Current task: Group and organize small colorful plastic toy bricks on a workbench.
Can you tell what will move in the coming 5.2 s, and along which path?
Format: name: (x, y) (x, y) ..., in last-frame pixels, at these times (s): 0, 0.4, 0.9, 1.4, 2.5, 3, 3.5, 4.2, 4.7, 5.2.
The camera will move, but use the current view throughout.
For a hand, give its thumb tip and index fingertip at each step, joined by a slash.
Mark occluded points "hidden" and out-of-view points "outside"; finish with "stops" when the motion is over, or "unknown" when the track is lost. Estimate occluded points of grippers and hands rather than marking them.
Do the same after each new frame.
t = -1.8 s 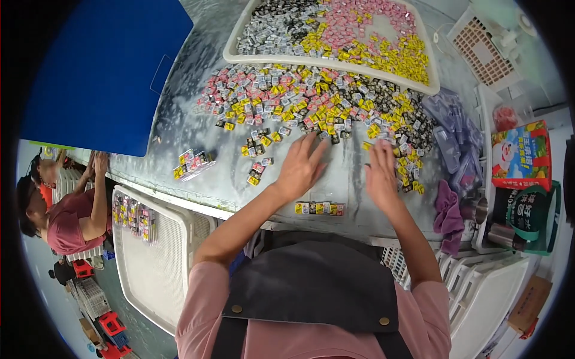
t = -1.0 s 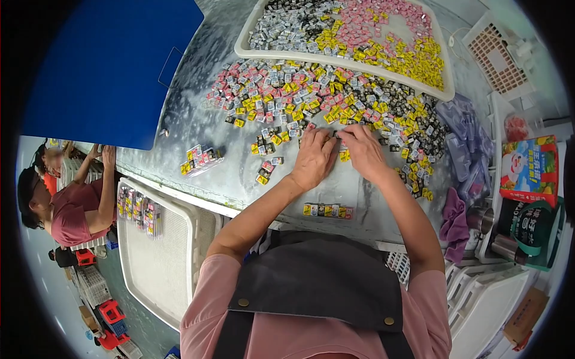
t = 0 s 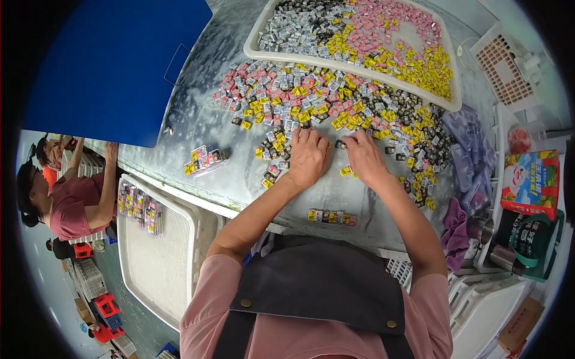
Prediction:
clear blister tray filled with colorful bricks: (332, 216) (332, 216) (332, 216) (332, 216) (332, 216) (336, 215) (333, 211) (320, 209) (330, 209) (312, 201)
small bunch of yellow, black and pink bricks: (341, 144) (338, 152) (338, 150) (339, 154) (334, 208) (334, 204) (333, 204) (334, 202) (334, 201) (310, 194)
left hand: (326, 150)/(326, 140) (328, 157)/(327, 150) (326, 160)/(326, 145) (329, 161)/(334, 150) (325, 210)/(331, 200) (326, 220)/(335, 211) (326, 226)/(333, 216) (301, 207)/(303, 190) (300, 201)/(298, 189) (289, 194)/(289, 195)
right hand: (349, 151)/(348, 140) (355, 172)/(356, 161) (349, 156)/(347, 146) (346, 160)/(344, 150) (344, 215)/(342, 209) (345, 212)/(343, 207) (345, 218)/(341, 212) (329, 233)/(327, 200) (374, 210)/(376, 200) (347, 200)/(348, 204)

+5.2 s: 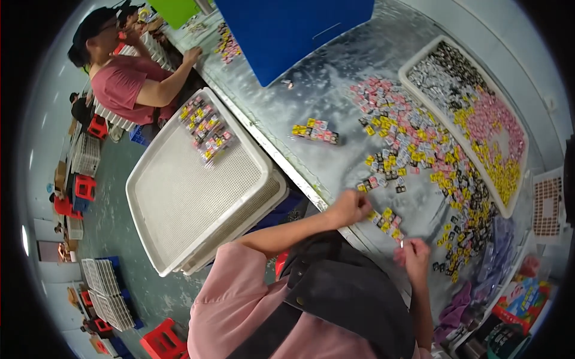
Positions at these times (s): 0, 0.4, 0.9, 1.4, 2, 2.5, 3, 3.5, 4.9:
clear blister tray filled with colorful bricks: (386, 223) (321, 131) (318, 131) (319, 128) (319, 128) (318, 130) (329, 130) (322, 132) (233, 163)
stack of clear blister trays of bricks: (315, 133) (315, 133) (315, 133) (315, 133) (315, 133) (317, 137) (328, 137) (323, 139) (235, 167)
small bunch of yellow, black and pink bricks: (393, 217) (323, 121) (319, 121) (320, 120) (320, 120) (321, 122) (330, 123) (321, 124) (226, 159)
left hand: (368, 208)/(366, 208) (299, 122)/(300, 124) (291, 123)/(290, 123) (261, 130)/(264, 133) (253, 135)/(256, 143) (284, 117)/(289, 131) (310, 126)/(307, 139) (305, 134)/(304, 145) (221, 175)/(228, 182)
right hand: (405, 239)/(402, 243) (351, 138)/(349, 145) (354, 140)/(352, 146) (362, 205)/(363, 197) (397, 226)/(399, 218) (347, 142)/(356, 137) (346, 128)/(347, 135) (344, 128)/(345, 135) (245, 161)/(256, 143)

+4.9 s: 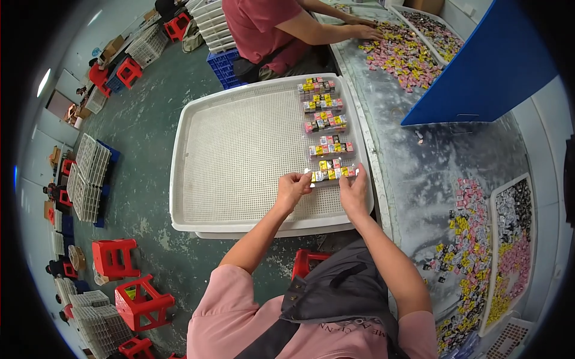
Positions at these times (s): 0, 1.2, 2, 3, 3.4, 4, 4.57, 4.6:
left hand: (309, 172)/(309, 182) (312, 165)/(311, 174) (308, 137)/(300, 132) (309, 120)/(311, 100) (307, 122)/(312, 97) (294, 119)/(291, 103) (315, 174)/(304, 166) (316, 173)/(304, 166)
right hand: (343, 177)/(360, 166) (341, 189)/(350, 164) (350, 201)/(349, 192) (345, 213)/(342, 203) (345, 214)/(341, 202) (340, 208)/(340, 196) (345, 166)/(339, 174) (345, 165)/(339, 173)

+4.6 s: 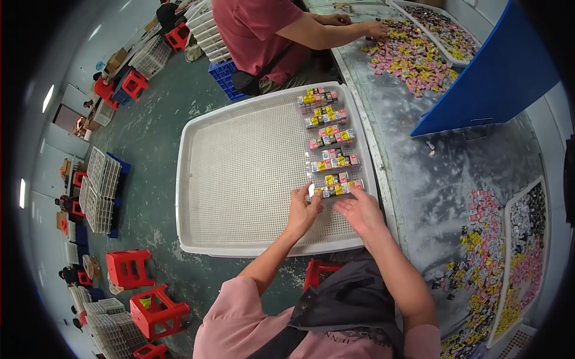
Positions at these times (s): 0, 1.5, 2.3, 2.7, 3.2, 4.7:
left hand: (320, 192)/(309, 183) (299, 148)/(291, 145) (324, 149)/(307, 136) (321, 199)/(324, 170) (343, 203)/(349, 179) (412, 300)/(425, 298)
right hand: (350, 184)/(345, 190) (356, 170)/(343, 181) (397, 274)/(381, 269) (391, 285)/(377, 280) (409, 309)/(398, 302) outside

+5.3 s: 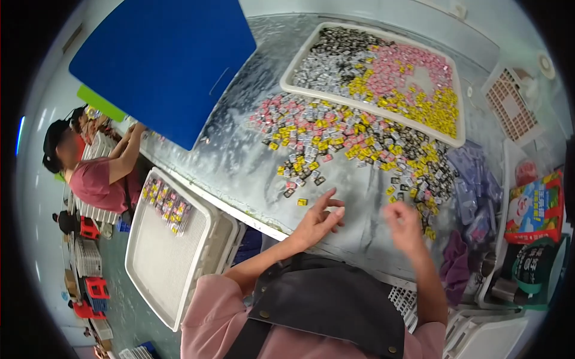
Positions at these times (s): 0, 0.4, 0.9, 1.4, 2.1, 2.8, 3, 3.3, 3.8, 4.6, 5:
clear plastic blister tray: (364, 212) (324, 231) (337, 217) stops
left hand: (340, 211)/(337, 193) (309, 212)/(302, 190) (323, 181)/(319, 160) (327, 187)/(326, 167) (332, 181)/(334, 173) (332, 173)/(333, 165) (327, 179)/(326, 171) (328, 185)/(329, 177) (334, 188)/(338, 177) stops
right hand: (387, 211)/(386, 211) (337, 234)/(340, 224) (328, 184)/(328, 165) (356, 193)/(359, 178) (346, 184)/(349, 172) (350, 185)/(351, 175) (345, 171)/(343, 164) (362, 175)/(362, 168) (365, 188)/(364, 179) (359, 165)/(358, 157) (376, 181)/(378, 176)

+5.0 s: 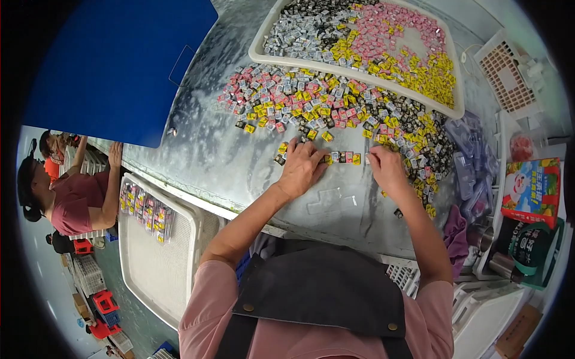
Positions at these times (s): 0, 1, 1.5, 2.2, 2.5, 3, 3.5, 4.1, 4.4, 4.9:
row of yellow, grey, black and pink bricks: (342, 157) (341, 158) (340, 162) (338, 168) (339, 167) (332, 206) (333, 200) stops
left hand: (323, 167)/(326, 151) (327, 165)/(333, 151) (326, 169)/(333, 156) (326, 173)/(330, 161) (326, 175)/(330, 162) (321, 213)/(324, 200) (320, 208)/(324, 195) (304, 218)/(312, 199) (303, 216)/(309, 199) (324, 226)/(332, 200)
right hand: (369, 157)/(371, 151) (354, 168)/(350, 155) (352, 167)/(347, 156) (350, 173)/(347, 166) (351, 172)/(348, 163) (345, 208)/(341, 202) (346, 204)/(343, 193) (354, 206)/(353, 203) (353, 207)/(352, 203) (347, 216)/(347, 204)

